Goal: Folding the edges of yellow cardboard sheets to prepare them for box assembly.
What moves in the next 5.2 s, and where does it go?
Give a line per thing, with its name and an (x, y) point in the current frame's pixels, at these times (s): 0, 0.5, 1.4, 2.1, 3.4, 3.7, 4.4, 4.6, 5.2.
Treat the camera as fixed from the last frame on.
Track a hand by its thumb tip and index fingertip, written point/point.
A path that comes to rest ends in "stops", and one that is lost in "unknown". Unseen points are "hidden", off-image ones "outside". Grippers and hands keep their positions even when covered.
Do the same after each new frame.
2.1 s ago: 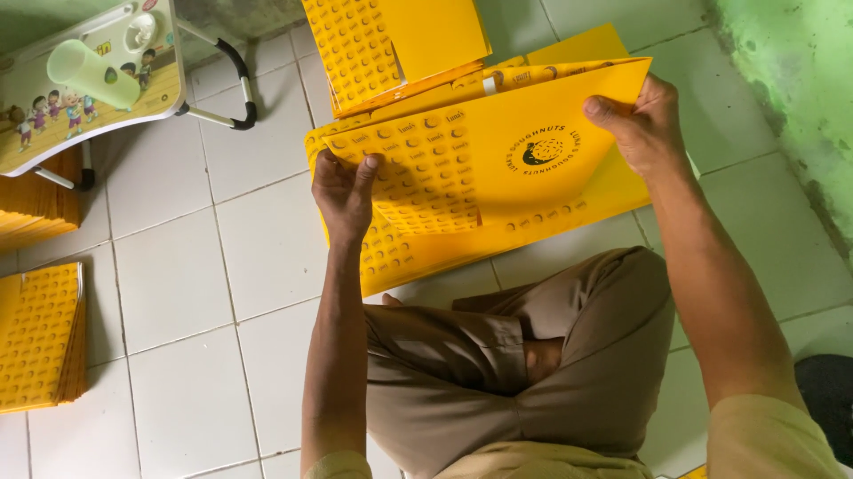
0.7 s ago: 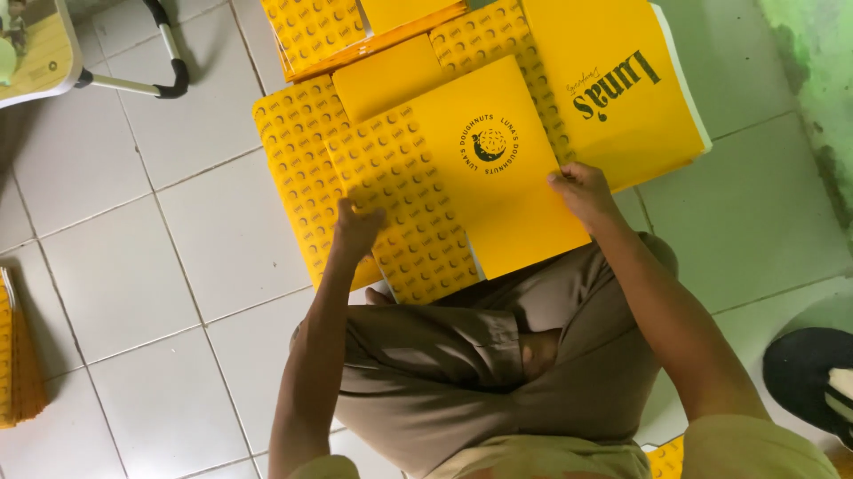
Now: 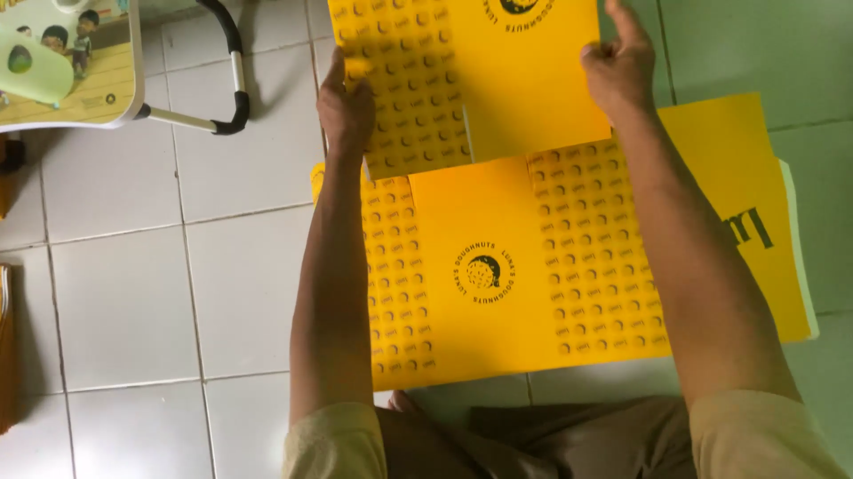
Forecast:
folded yellow doughnut box sheet: (469, 47) (464, 82) (452, 130) (442, 109) hidden hidden hidden (469, 135) (469, 135)
left hand: (357, 93)/(338, 50) (380, 111)/(371, 82) (436, 127)/(401, 78) (467, 190)/(452, 131) (324, 302)/(289, 282) (325, 302)/(291, 281) (317, 304)/(285, 285) (318, 307)/(307, 295) (383, 389)/(355, 379)
right hand: (592, 54)/outside (487, 48)/(502, 19) unknown

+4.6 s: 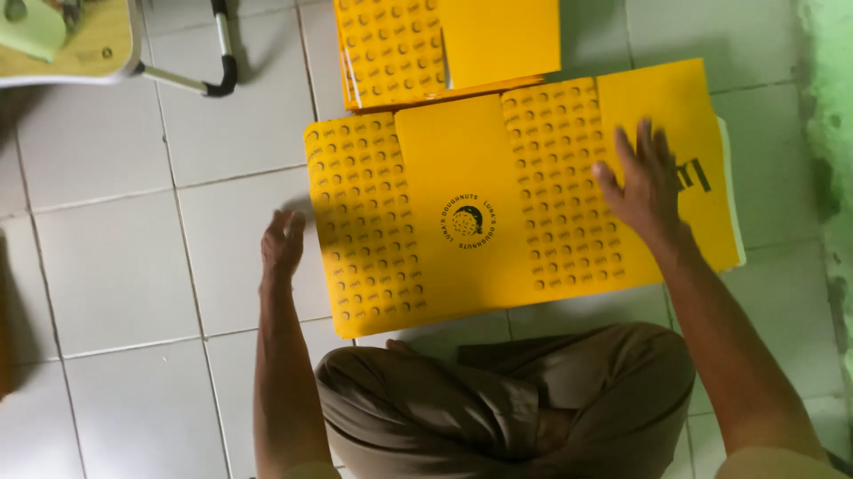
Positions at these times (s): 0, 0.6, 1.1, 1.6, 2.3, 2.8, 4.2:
left hand: (306, 215)/(291, 205) (377, 289)/(349, 282) (386, 310)/(353, 286) (387, 300)/(362, 283) (395, 283)/(352, 280) (390, 282)/(351, 276) (471, 311)/(456, 279)
right hand: (597, 162)/(618, 123) (682, 244)/(740, 241) (734, 245)/(759, 249) (739, 236)/(745, 235) (707, 239)/(737, 235) (719, 231)/(745, 229) (699, 253)/(720, 244)

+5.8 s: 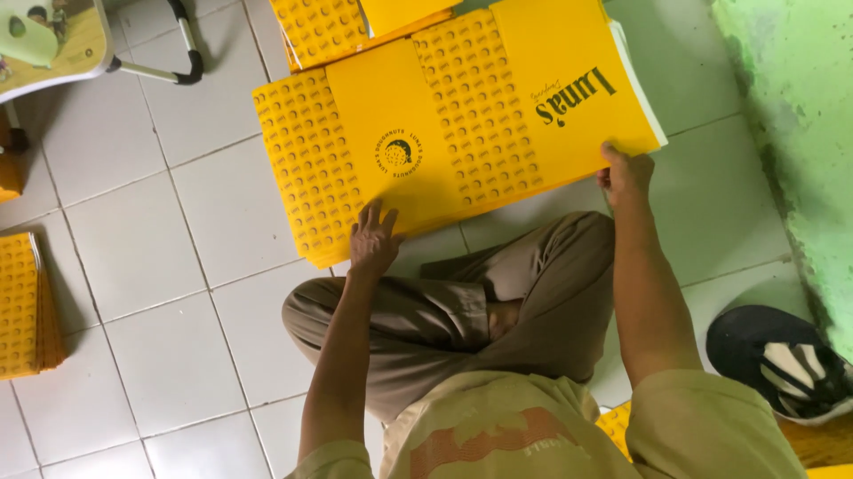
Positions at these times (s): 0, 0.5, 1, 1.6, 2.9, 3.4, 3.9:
yellow box sheet with white back: (446, 126) hidden hidden (438, 129) (436, 126) (455, 129) (467, 131)
left hand: (406, 237)/(395, 215) (388, 211)/(376, 199) (292, 193)/(329, 186) (313, 217)/(300, 212) (346, 229)/(342, 215) (343, 223)/(346, 225) (349, 223)/(348, 225)

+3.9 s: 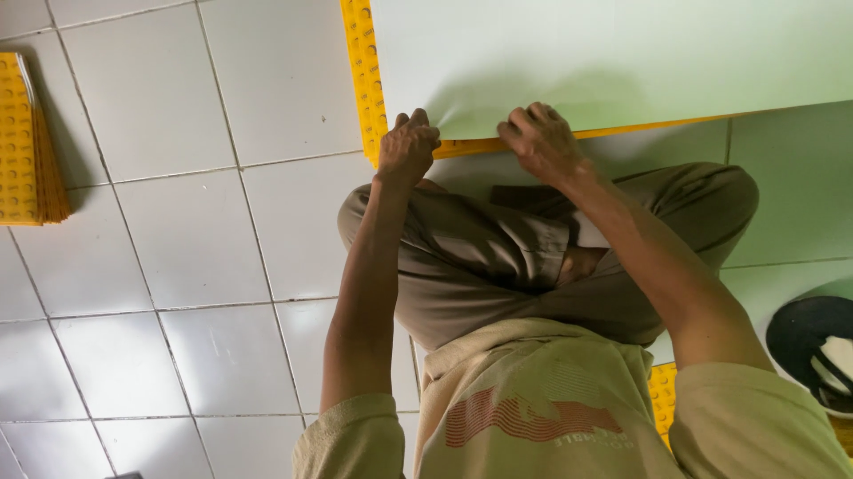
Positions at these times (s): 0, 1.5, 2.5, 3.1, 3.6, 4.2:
yellow box sheet with white back: (606, 51) (588, 49) (592, 55) (593, 52) (613, 56) (607, 51)
left hand: (431, 141)/(427, 144) (439, 130)/(423, 118) (406, 146)/(386, 132) (424, 139)/(394, 113) (423, 138)/(398, 111) (441, 134)/(417, 130)
right hand: (508, 126)/(512, 131) (487, 122)/(495, 126) (475, 131)/(489, 125) (459, 138)/(455, 125) (478, 177)/(475, 129) (481, 176)/(499, 116)

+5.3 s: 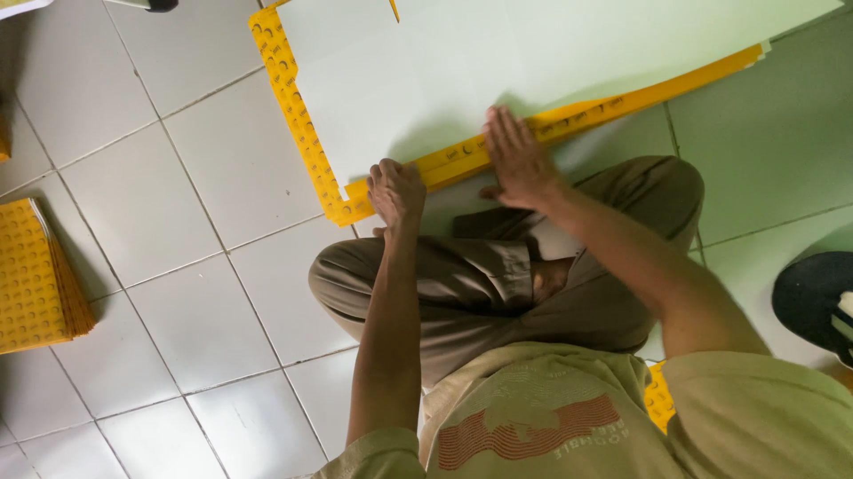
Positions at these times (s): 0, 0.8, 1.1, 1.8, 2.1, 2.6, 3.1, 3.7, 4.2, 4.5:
yellow box sheet with white back: (526, 56) (539, 56) (512, 50) (504, 62) (496, 61) (495, 53) (492, 58) stops
left hand: (407, 168)/(402, 173) (413, 165)/(392, 171) (426, 157)/(390, 161) (464, 144)/(395, 153) (462, 142)/(408, 154) (480, 137)/(407, 150) (474, 133)/(412, 159) (489, 133)/(411, 160) (486, 134)/(410, 159) (492, 130)/(415, 157)
right hand: (484, 186)/(488, 121) (517, 171)/(540, 102) (487, 186)/(488, 119) (620, 141)/(598, 82) (501, 179)/(494, 136) (593, 157)/(584, 98) (639, 116)/(649, 55) (571, 164)/(565, 102) (698, 106)/(725, 33) (661, 104)/(666, 55)

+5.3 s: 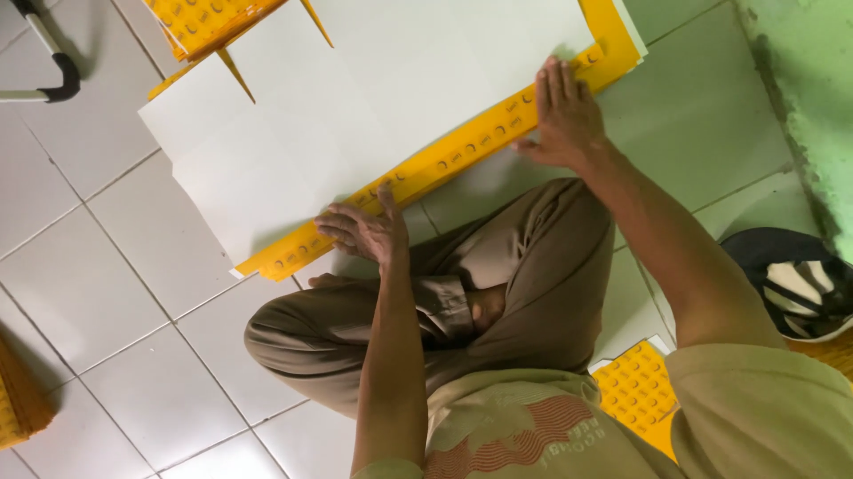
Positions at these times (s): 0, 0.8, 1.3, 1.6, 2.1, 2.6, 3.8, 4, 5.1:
yellow box sheet with white back: (373, 104) (380, 107) (381, 112) (370, 117) (370, 112) (374, 114) (371, 104) (368, 102) (345, 125)
left hand: (382, 185)/(329, 206) (402, 200)/(378, 173) (359, 262)/(295, 218) (310, 274)/(229, 257) (345, 267)/(295, 222) (293, 222)/(245, 252) (504, 163)/(492, 123) (504, 160)/(494, 121) (405, 184)/(399, 175)
right hand: (514, 143)/(541, 73) (409, 199)/(389, 163) (426, 218)/(398, 156) (438, 208)/(420, 139) (377, 246)/(331, 207) (519, 111)/(565, 69) (556, 85)/(588, 60) (570, 83)/(582, 61) (425, 173)/(421, 167)

